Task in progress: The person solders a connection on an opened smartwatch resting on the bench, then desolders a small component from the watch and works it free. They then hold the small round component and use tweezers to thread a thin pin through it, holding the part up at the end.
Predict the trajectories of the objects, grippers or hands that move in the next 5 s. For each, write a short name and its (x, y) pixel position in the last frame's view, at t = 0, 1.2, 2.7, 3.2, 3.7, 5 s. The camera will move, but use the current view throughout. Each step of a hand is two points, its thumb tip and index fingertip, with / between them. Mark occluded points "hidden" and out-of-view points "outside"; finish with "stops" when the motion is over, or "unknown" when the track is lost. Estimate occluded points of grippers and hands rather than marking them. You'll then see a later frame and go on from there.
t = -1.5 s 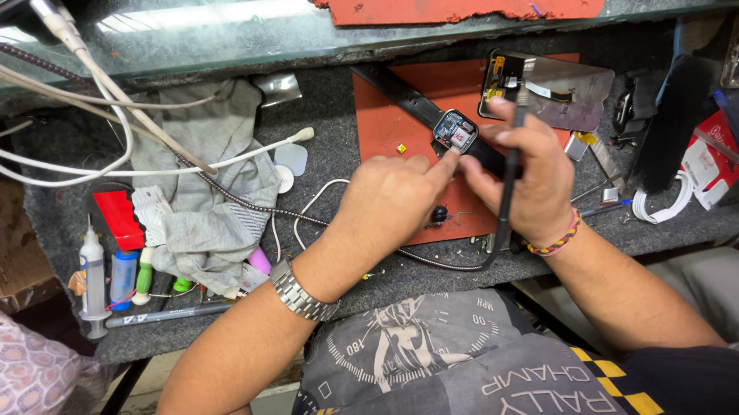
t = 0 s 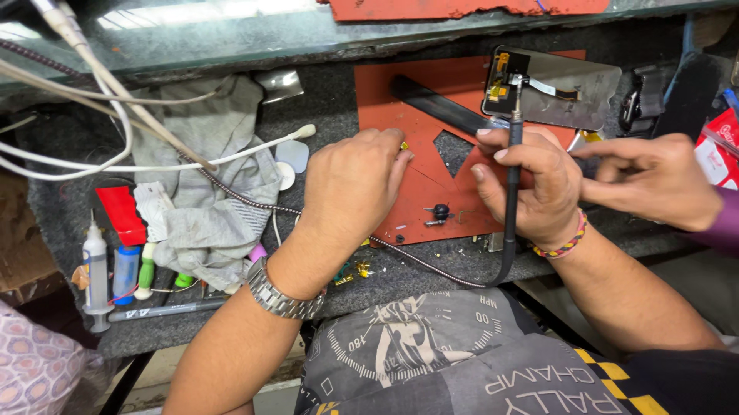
black smartwatch: (499, 127) (679, 220) hidden hidden hidden hidden
left hand: (407, 158)/(394, 147) outside unknown
right hand: (476, 165)/(503, 151) (479, 208)/(528, 171) (478, 204)/(488, 181) (518, 240)/(613, 206) (526, 214)/(547, 214) (532, 180)/(537, 183)

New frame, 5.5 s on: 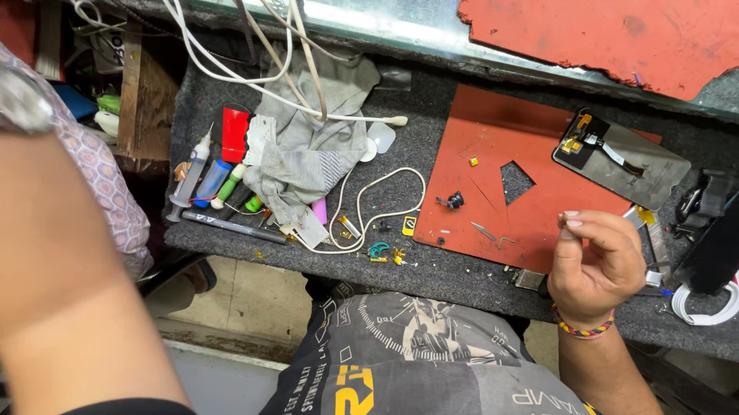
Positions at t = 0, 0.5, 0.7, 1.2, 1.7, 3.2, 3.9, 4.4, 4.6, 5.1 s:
black soldering iron: hidden hidden hidden (490, 270) (615, 268) (563, 195) (563, 223) (534, 235) (517, 237) (510, 236)
small round black earbud part: (454, 201) (454, 201) (454, 201) (454, 201) (454, 201) (456, 178) (457, 174) (458, 168) stops
right hand: (571, 223)/(574, 228) (564, 217)/(564, 222) (564, 234)/(566, 234) (567, 222)/(585, 184) (558, 247)/(589, 232) (585, 264)/(558, 207) (549, 244)/(565, 225) (519, 233)/(530, 226) (499, 242)/(505, 229) (495, 247)/(496, 238)

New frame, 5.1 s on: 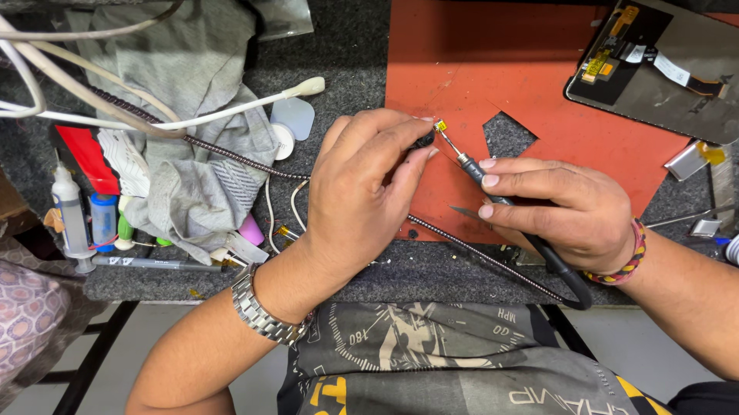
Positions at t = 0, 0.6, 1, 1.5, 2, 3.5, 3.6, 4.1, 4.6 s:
black soldering iron: (506, 203) (503, 203) (503, 203) (503, 203) (505, 203) (520, 184) (514, 175) (489, 143) (482, 157)
right hand: (488, 217)/(487, 211) (488, 223)/(486, 211) (490, 224)/(485, 213) (489, 222)/(487, 212) (491, 217)/(489, 211) (475, 196)/(486, 186) (467, 180)/(480, 173) (448, 142)/(471, 152) (447, 151)/(463, 154)

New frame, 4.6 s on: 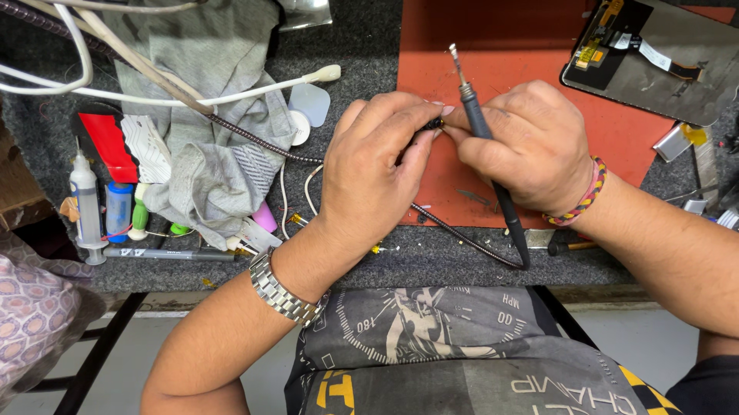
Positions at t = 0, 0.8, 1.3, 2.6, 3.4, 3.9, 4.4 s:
black soldering iron: (485, 144) (499, 127) (497, 128) (521, 127) (507, 193) (500, 194) (497, 192)
small round black earbud part: (432, 123) (432, 130) (432, 135) stops
left hand: (429, 134)/(436, 105) (425, 140)/(437, 113) (429, 144)/(436, 122) (431, 147)/(435, 126) (427, 148)/(435, 130) (430, 151)/(441, 125) (430, 151)/(443, 124)
right hand: (451, 141)/(467, 141) (439, 121)/(474, 129) (443, 121)/(475, 127) (464, 140)/(500, 138) (484, 189)/(483, 180) (476, 195)/(476, 185) (473, 196)/(473, 186)

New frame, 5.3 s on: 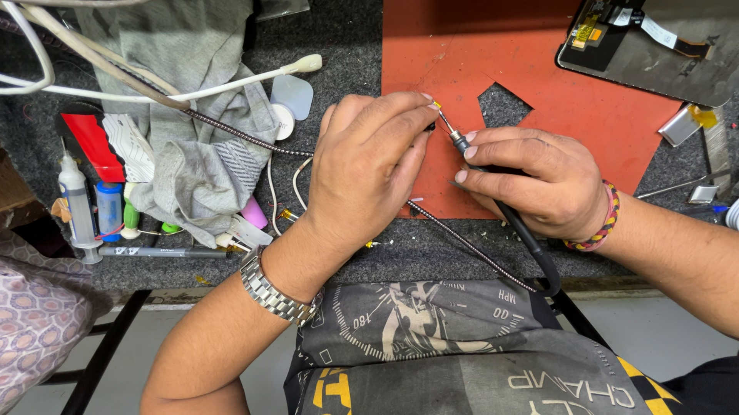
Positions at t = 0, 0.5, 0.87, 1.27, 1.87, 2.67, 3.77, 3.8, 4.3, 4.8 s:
black soldering iron: (491, 184) (490, 185) (492, 185) (491, 185) (491, 185) (510, 178) (528, 165) (530, 165) (539, 155) (511, 137)
small round black earbud part: (430, 126) (428, 125) (430, 125) (430, 126) (429, 125) (427, 125) (452, 157) (451, 153) (454, 163) hidden
tiny yellow battery: (435, 105) (435, 104) (436, 105) (436, 104) (437, 105) (445, 115) (469, 150) (467, 146) (467, 151) (430, 99)
left hand: (419, 142)/(433, 111) (421, 142)/(434, 110) (423, 140)/(434, 112) (421, 142)/(433, 111) (422, 140)/(434, 110) (427, 143)/(431, 118) (442, 175)/(452, 150) (440, 171)/(450, 147) (445, 180)/(448, 158) (408, 155)/(407, 98)
right hand: (468, 188)/(464, 176) (468, 187)/(465, 177) (468, 187)/(467, 177) (468, 188)/(466, 176) (467, 188)/(467, 178) (480, 181)/(484, 172) (465, 167)/(501, 162) (465, 166)/(503, 161) (482, 158)/(516, 153) (487, 117)/(478, 93)

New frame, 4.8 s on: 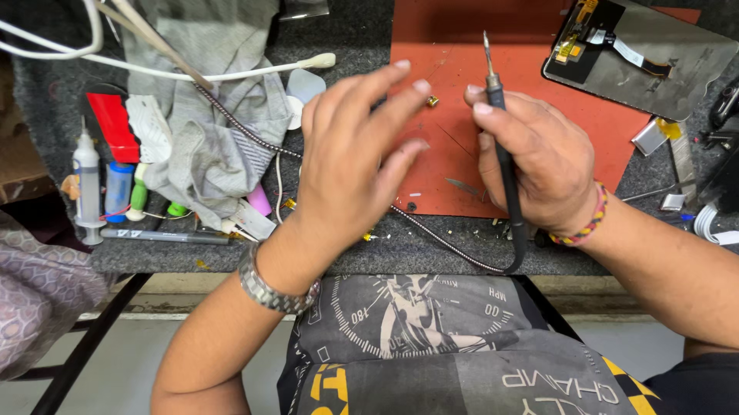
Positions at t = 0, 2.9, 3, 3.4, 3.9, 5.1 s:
small round black earbud part: hidden (420, 91) (420, 91) (427, 96) (438, 103) (452, 130)
tiny yellow battery: (432, 100) (435, 101) (434, 100) (433, 101) (451, 97) (465, 124)
right hand: (482, 122)/(475, 95) (445, 116)/(452, 97) (441, 117)/(448, 99) (443, 108)/(445, 97) (464, 125)/(472, 94) (471, 135)/(476, 109)

